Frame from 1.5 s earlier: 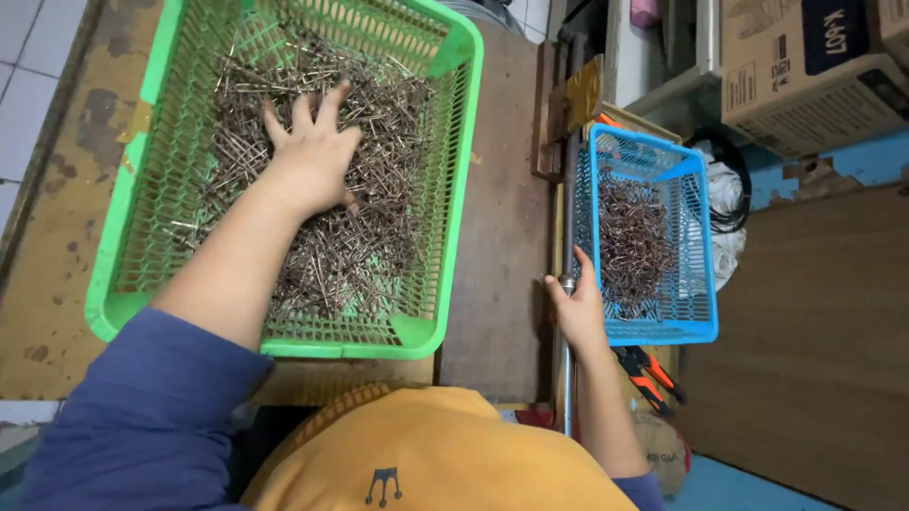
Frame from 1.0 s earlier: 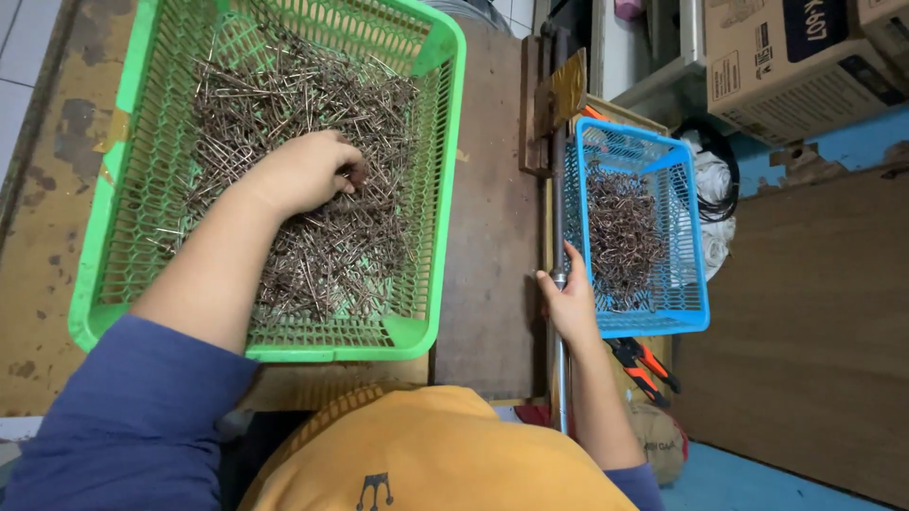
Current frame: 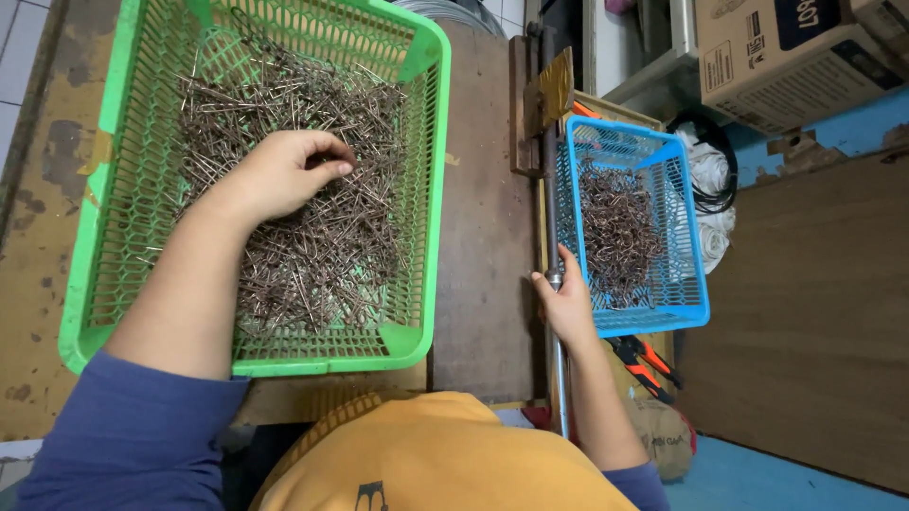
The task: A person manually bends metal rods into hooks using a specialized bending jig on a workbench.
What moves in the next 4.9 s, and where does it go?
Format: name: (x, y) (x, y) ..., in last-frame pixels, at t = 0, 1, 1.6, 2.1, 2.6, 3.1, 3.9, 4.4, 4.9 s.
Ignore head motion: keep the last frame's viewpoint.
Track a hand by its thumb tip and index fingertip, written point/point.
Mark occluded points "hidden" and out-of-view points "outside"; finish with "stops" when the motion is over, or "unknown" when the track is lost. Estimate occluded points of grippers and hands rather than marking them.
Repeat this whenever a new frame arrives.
long metal jig lever: (554, 275) (556, 278) (582, 272) (637, 243) (629, 246) (618, 246) (573, 272) (561, 278) (554, 278)
small copper-colored metal rods: (338, 159) (344, 160) (468, 126) (479, 110) (501, 117) (522, 126) (526, 126) (542, 126) (542, 126)
left hand: (344, 171)/(353, 161) (338, 171)/(346, 159) (471, 129)/(479, 124) (477, 112)/(489, 109) (496, 117)/(507, 111) (515, 124)/(524, 120) (516, 123)/(522, 119) (604, 216)/(621, 169) (619, 257)/(630, 220)
right hand: (537, 277)/(556, 247) (535, 274)/(561, 227) (560, 283)/(582, 221) (621, 262)/(624, 199) (611, 264)/(619, 201) (605, 260)/(615, 193) (562, 276)/(573, 219) (552, 280)/(574, 238) (539, 290)/(555, 258)

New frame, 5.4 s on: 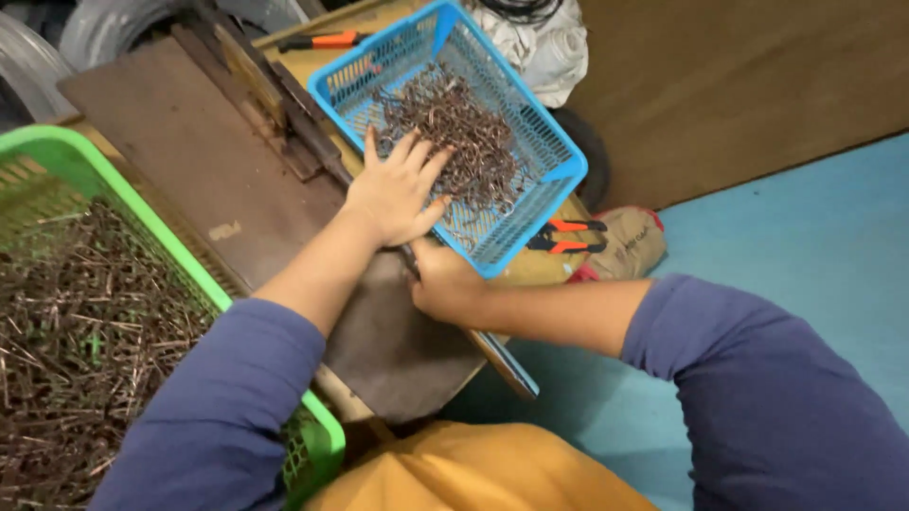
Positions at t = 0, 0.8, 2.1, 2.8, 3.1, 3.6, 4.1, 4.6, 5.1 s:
long metal jig lever: (412, 260) (412, 258) (411, 270) (425, 199) (426, 194) (423, 255) (411, 263) stops
small copper-colored metal rods: (284, 121) (284, 121) (268, 130) (272, 135) (267, 139) (257, 159) (236, 155) (312, 128) hidden
left hand: (447, 203)/(447, 152) (445, 201)/(450, 152) (257, 133)/(250, 134) (259, 138)/(254, 139) (257, 143)/(252, 143) (248, 167)/(237, 164) (222, 169)/(224, 168) (315, 139)/(316, 109) (236, 238)/(209, 193)
right hand: (407, 272)/(412, 247) (411, 264)/(414, 247) (405, 287)/(388, 214) (423, 215)/(397, 144) (419, 207)/(392, 140) (406, 274)/(391, 189) (402, 267)/(389, 210) stops

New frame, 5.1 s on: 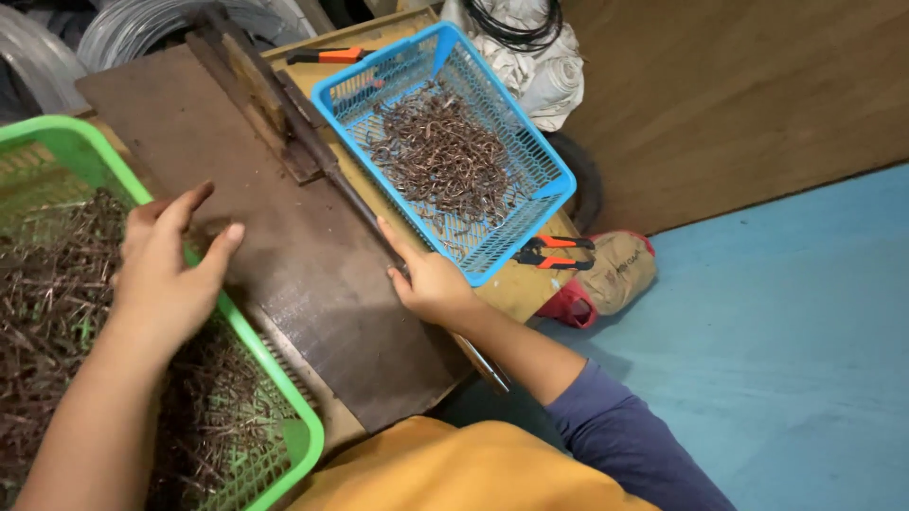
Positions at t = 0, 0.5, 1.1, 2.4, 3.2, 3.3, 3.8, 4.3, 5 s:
small copper-colored metal rods: hidden hidden hidden hidden hidden (137, 380) (105, 371) (67, 350) (56, 321)
left hand: (233, 230)/(211, 188) (47, 326)/outside (173, 346)/(85, 313) (203, 395)/(181, 343) (175, 392)/(130, 332) (175, 397)/(133, 337) (141, 395)/(129, 331) (101, 343)/(96, 331) (75, 330)/(61, 312)

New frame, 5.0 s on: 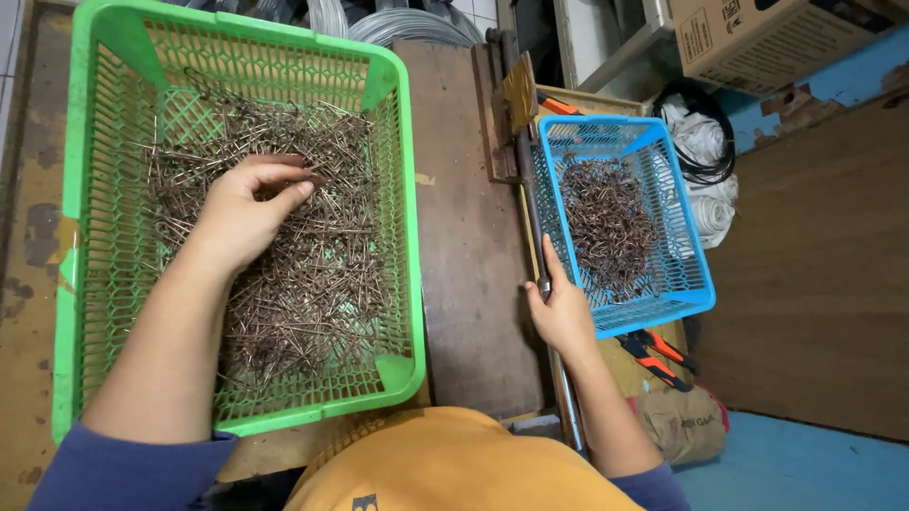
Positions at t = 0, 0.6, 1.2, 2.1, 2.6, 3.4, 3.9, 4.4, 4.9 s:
long metal jig lever: (544, 284) (544, 284) (541, 287) (606, 241) (594, 250) (559, 276) (546, 277) (537, 283) (530, 281)
small copper-colored metal rods: (307, 175) (265, 166) (312, 187) (461, 130) (491, 130) (503, 127) (532, 121) stops
left hand: (308, 189)/(309, 172) (258, 160)/(244, 146) (306, 182)/(304, 170) (457, 122)/(453, 119) (484, 123)/(471, 120) (489, 126)/(479, 123) (612, 226)/(625, 177) (598, 244)/(613, 204) (586, 250)/(610, 210)
right hand: (526, 288)/(543, 236) (527, 289)/(545, 235) (523, 289)/(544, 235) (597, 256)/(597, 195) (589, 260)/(590, 203) (546, 285)/(557, 228) (534, 281)/(549, 248) (533, 292)/(545, 269) (527, 288)/(535, 272)

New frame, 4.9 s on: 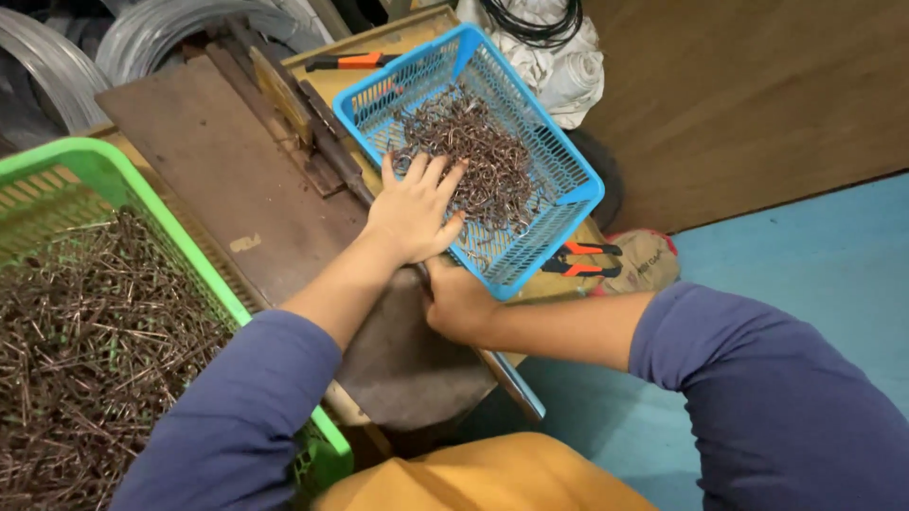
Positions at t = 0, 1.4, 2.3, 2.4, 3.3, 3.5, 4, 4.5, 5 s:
long metal jig lever: (425, 278) (427, 282) (448, 251) (448, 264) (430, 281) stops
small copper-colored metal rods: (303, 139) (291, 145) (310, 176) (299, 178) hidden hidden hidden hidden hidden
left hand: (461, 219)/(463, 165) (285, 156)/(272, 149) (294, 180)/(290, 177) (282, 182)/(277, 179) (357, 219)/(277, 125) (304, 284)/(193, 206) (238, 360)/(114, 313) (236, 356)/(175, 322) (142, 397)/(152, 365)
right hand: (424, 287)/(426, 264) (412, 290)/(411, 225) (430, 270)/(418, 175) (426, 286)/(419, 194) (410, 287)/(414, 233) (410, 286)/(411, 233) (409, 291)/(401, 235) (415, 276)/(404, 221) (421, 273)/(410, 220)

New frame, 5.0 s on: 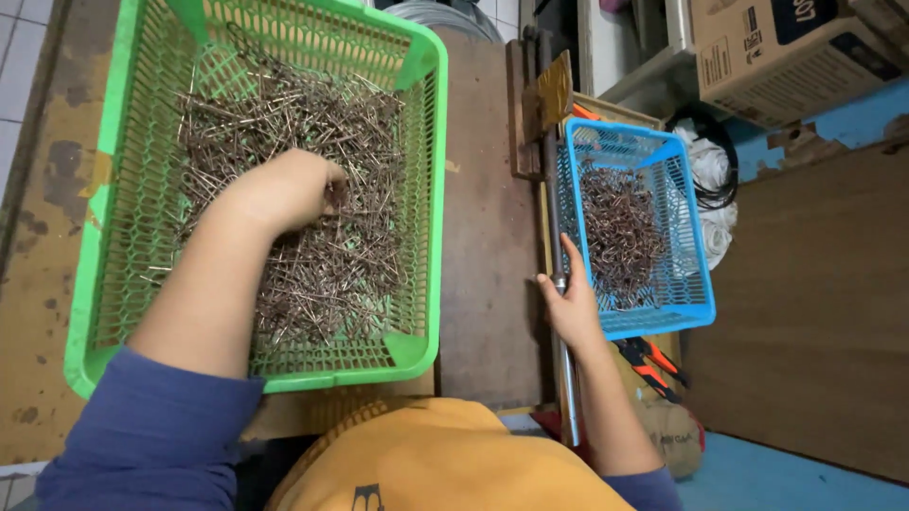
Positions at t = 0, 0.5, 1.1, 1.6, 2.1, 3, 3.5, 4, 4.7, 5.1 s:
long metal jig lever: (560, 281) (560, 281) (560, 281) (560, 281) (560, 281) (555, 290) (593, 273) (646, 250) (607, 266) (602, 271)
small copper-colored metal rods: hidden (347, 177) (346, 142) (331, 147) (342, 147) (371, 176) (476, 137) (492, 125) (517, 125) (516, 125)
left hand: (324, 213)/(339, 199) (341, 200)/(349, 173) (348, 153)/(349, 137) (321, 155)/(332, 154) (332, 137)/(351, 134) (371, 174)/(372, 167) (478, 140)/(478, 125) (491, 120)/(491, 114) (508, 120)/(500, 112) (502, 123)/(494, 125)
right hand: (542, 278)/(562, 234) (542, 277)/(561, 235) (541, 281)/(560, 239) (542, 281)/(562, 238) (539, 282)/(560, 240) (527, 290)/(558, 234) (566, 287)/(582, 222) (615, 263)/(620, 204) (571, 280)/(589, 220) (570, 280)/(584, 223)

